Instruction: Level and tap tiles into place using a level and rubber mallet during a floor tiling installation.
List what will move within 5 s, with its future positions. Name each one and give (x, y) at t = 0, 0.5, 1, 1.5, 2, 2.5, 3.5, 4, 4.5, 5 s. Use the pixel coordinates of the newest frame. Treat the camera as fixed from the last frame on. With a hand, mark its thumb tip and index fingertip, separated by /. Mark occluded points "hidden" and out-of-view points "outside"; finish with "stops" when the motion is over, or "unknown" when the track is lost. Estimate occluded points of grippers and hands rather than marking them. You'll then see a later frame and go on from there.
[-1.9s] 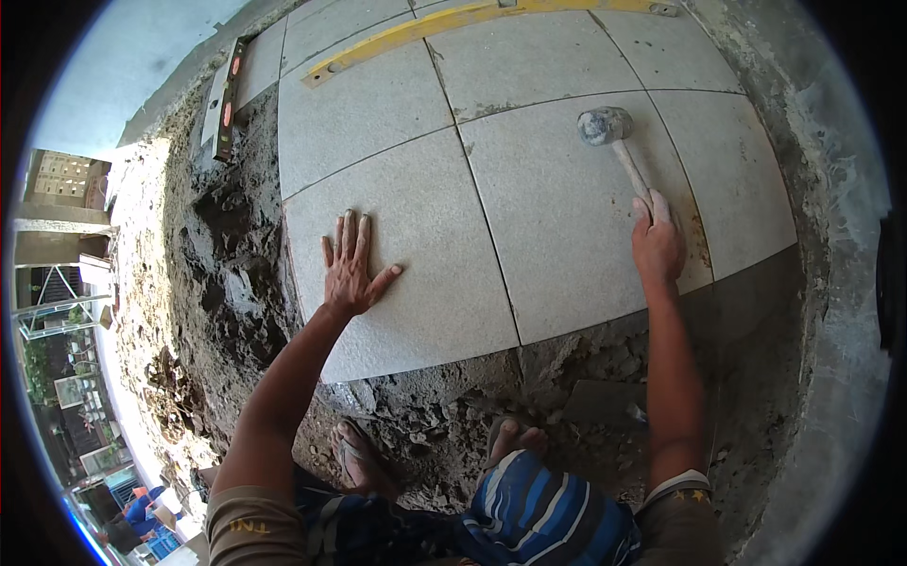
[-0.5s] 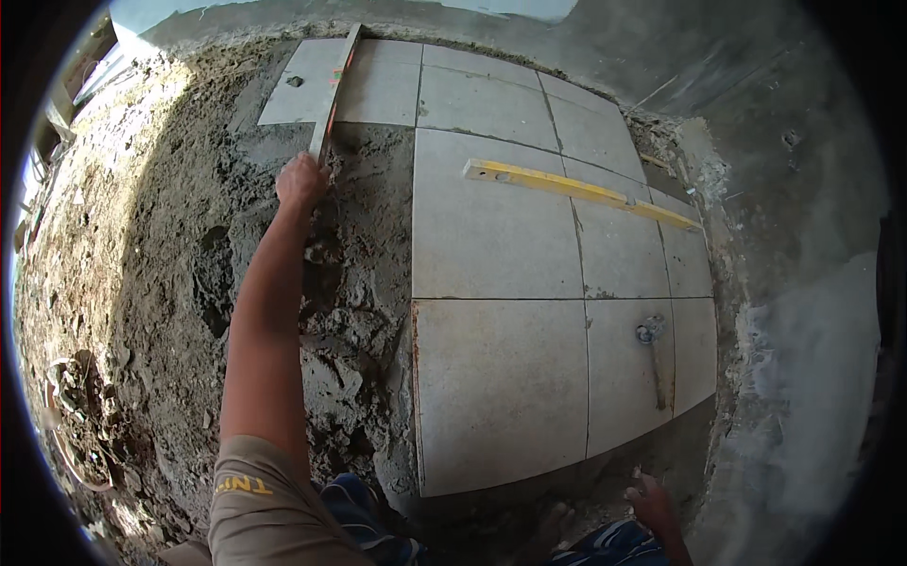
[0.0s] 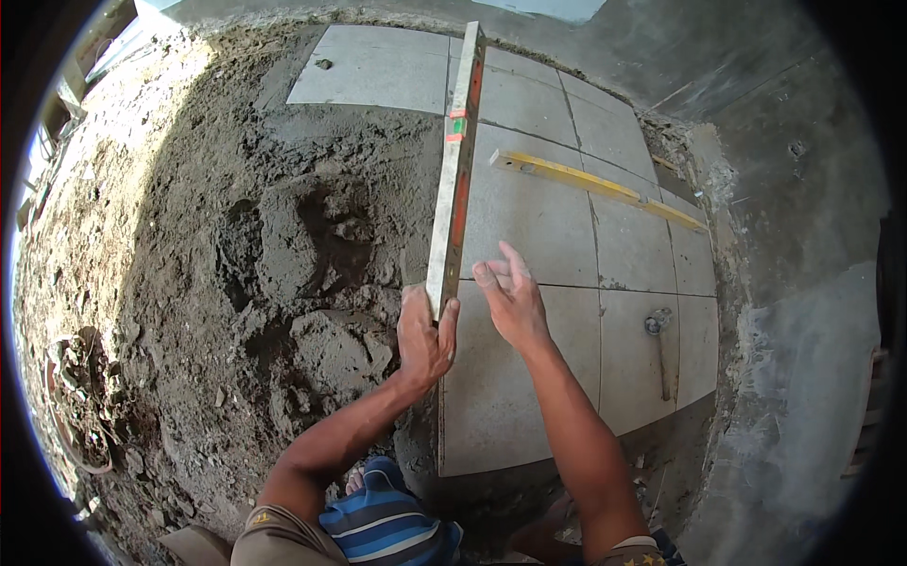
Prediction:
rubber mallet with wooden handle: (660, 341) (660, 341) (660, 341) (660, 341) (660, 341) (660, 341) (660, 341) (660, 341) (636, 339) (588, 452)
silver spirit level with orange markings: (461, 130) (513, 338) (492, 331) (486, 325) (486, 325) (490, 323) (485, 354) (488, 388) stops
left hand: (456, 304)/(439, 300) (459, 253)/(443, 231) (461, 206)/(441, 196) (456, 205)/(442, 190) (466, 210)/(443, 183) (468, 345)/(464, 311) unknown
right hand: (477, 267)/(500, 249) (508, 414)/(511, 397) (485, 408)/(492, 391) (481, 398)/(489, 375) (481, 397)/(488, 375) (475, 400)/(507, 367) (471, 431)/(490, 411) (593, 402)/(608, 392) (626, 372)/(639, 379) (568, 474)/(565, 486)

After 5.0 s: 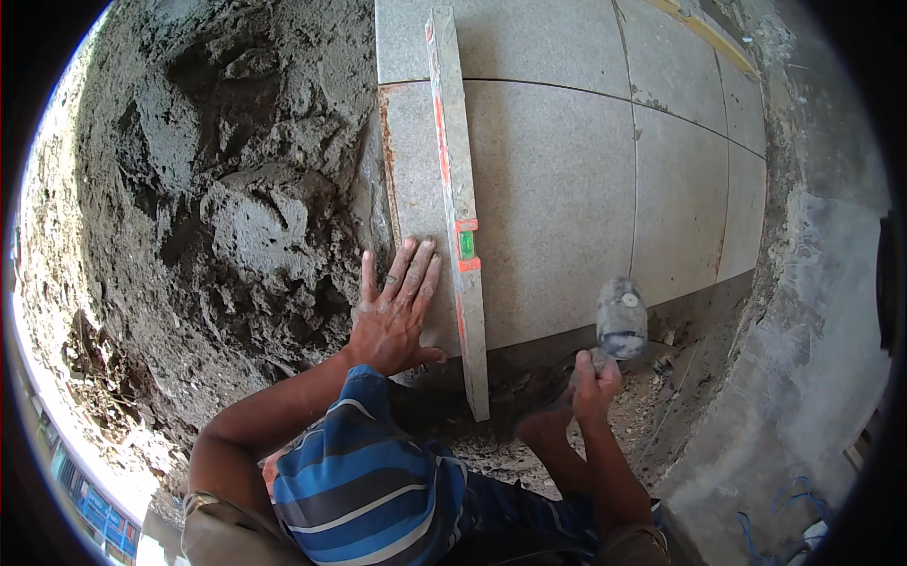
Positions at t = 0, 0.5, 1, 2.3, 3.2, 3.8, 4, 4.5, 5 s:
rubber mallet with wooden handle: (614, 337) (547, 363) (563, 298) outside (579, 74) (594, 319) (605, 360) (547, 340) (594, 325)
right hand: (585, 356)/(582, 370) (540, 381)/(525, 385) (557, 336)/(544, 346) (563, 25)/(549, 44) (578, 119)/(561, 140) (579, 352)/(566, 361) (568, 380)/(556, 384) (536, 364)/(530, 370) (573, 352)/(556, 363)

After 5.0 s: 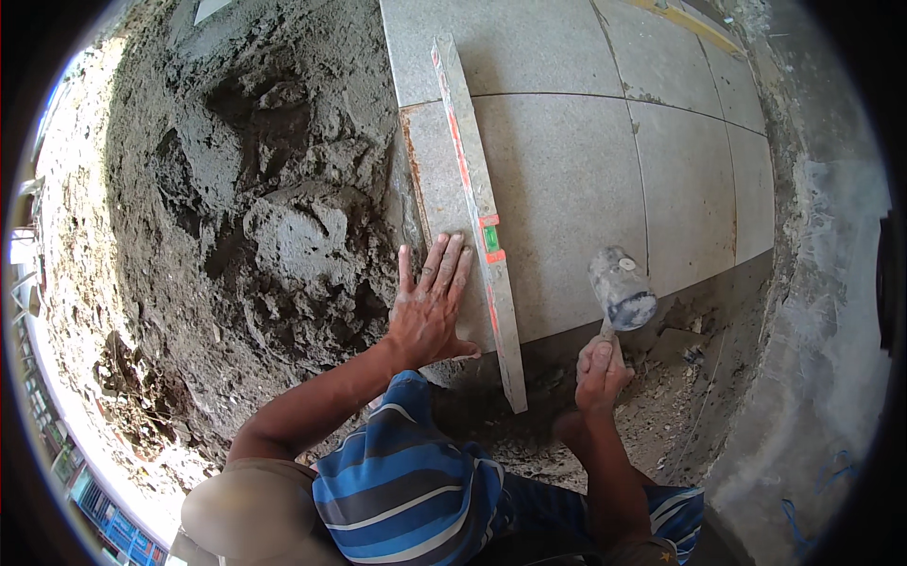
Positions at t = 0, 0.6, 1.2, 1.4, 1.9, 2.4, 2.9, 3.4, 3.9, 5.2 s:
rubber mallet with wooden handle: (616, 308) (568, 295) (585, 238) (581, 200) (564, 169) (564, 168) (616, 234) (607, 273) (590, 318) (570, 332)
left hand: (476, 357)/(465, 251) (469, 339)/(451, 228) (462, 294)/(442, 185) (459, 286)/(436, 172) (468, 293)/(443, 173) (477, 291)/(446, 171) (490, 294)/(444, 152) (458, 355)/(454, 251) (460, 355)/(454, 254) unknown
right hand: (602, 341)/(586, 355) (568, 329)/(562, 341) (587, 282)/(582, 290) (577, 244)/(573, 250) (560, 214)/(561, 228) (561, 208)/(565, 228) (606, 270)/(595, 285) (596, 312)/(580, 327) (578, 343)/(570, 353) (570, 354)/(568, 361)

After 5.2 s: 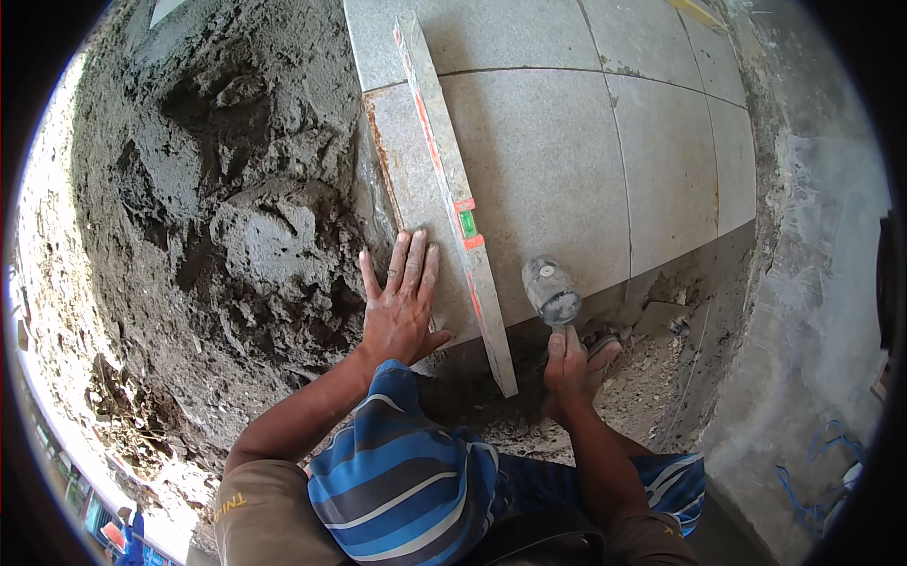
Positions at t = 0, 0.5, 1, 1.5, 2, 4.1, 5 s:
rubber mallet with wooden handle: (554, 310) (545, 295) (582, 301) (575, 289) (564, 279) (604, 202) (682, 277)
right hand: (556, 333)/(554, 340) (552, 325)/(552, 335) (568, 328)/(558, 341) (568, 323)/(555, 335) (563, 310)/(563, 319) (618, 250)/(621, 257) (670, 307)/(655, 310)

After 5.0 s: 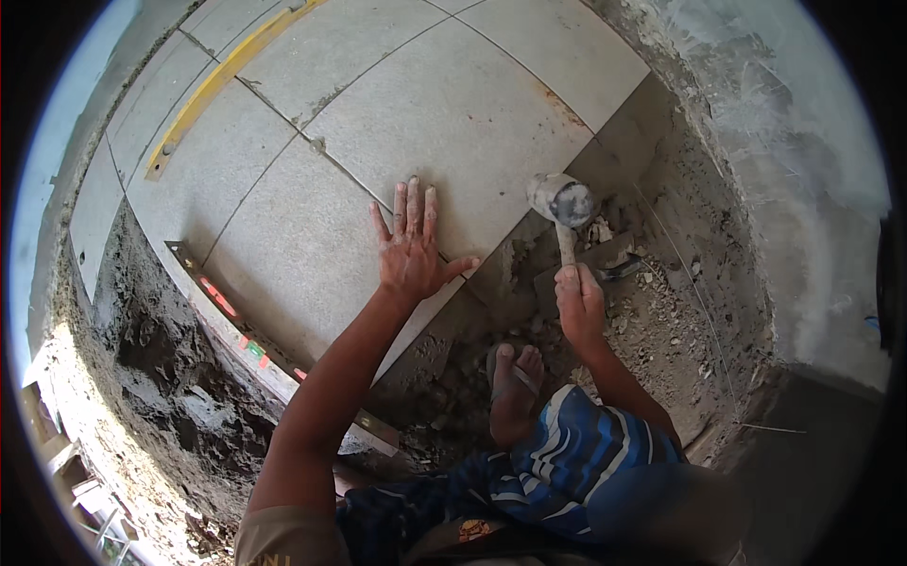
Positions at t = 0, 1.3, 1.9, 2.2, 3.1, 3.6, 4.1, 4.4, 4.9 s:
rubber mallet with wooden handle: (563, 224) (563, 210) (577, 141) (537, 108) (564, 213) (542, 217) (437, 215) (369, 225) (325, 211)
left hand: (474, 262)/(422, 189) (477, 279)/(449, 205) unknown
right hand: (565, 270)/(557, 282) (572, 247)/(572, 255) (590, 181)/(571, 200) (546, 133)/(533, 160) (567, 254)/(567, 262) (554, 259)/(558, 268) (475, 255)/(470, 233) (412, 255)/(410, 228) (382, 236)/(375, 208)

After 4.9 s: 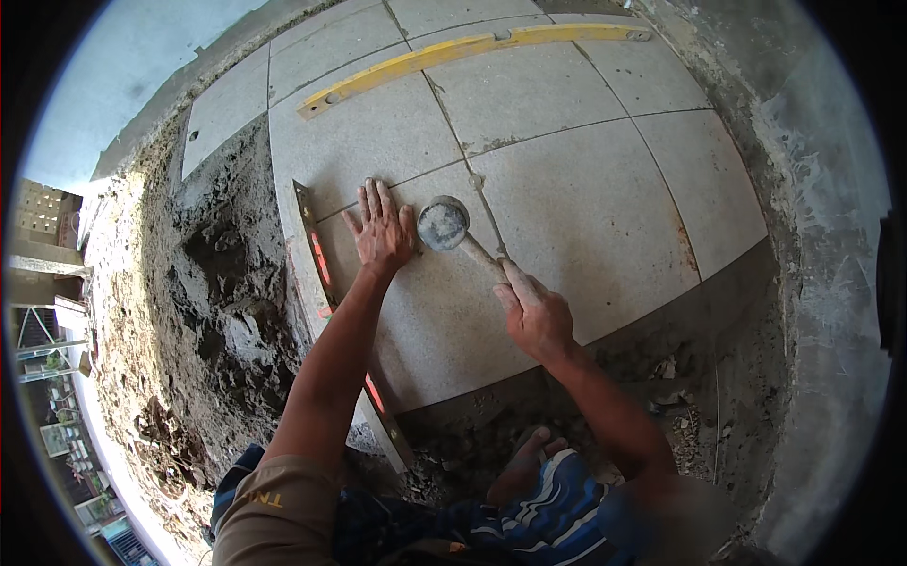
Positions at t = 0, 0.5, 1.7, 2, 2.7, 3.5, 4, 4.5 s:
rubber mallet with wooden handle: (462, 242) (429, 157) (523, 264) (594, 313) (513, 387) (496, 430) (476, 409) (491, 442)
right hand: (500, 290)/(505, 262) (467, 204)/(472, 185) (543, 314)/(544, 300) (595, 367)/(595, 356) (509, 420)/(526, 421) (486, 434)/(507, 428) (485, 429)/(502, 425) (493, 436)/(506, 434)

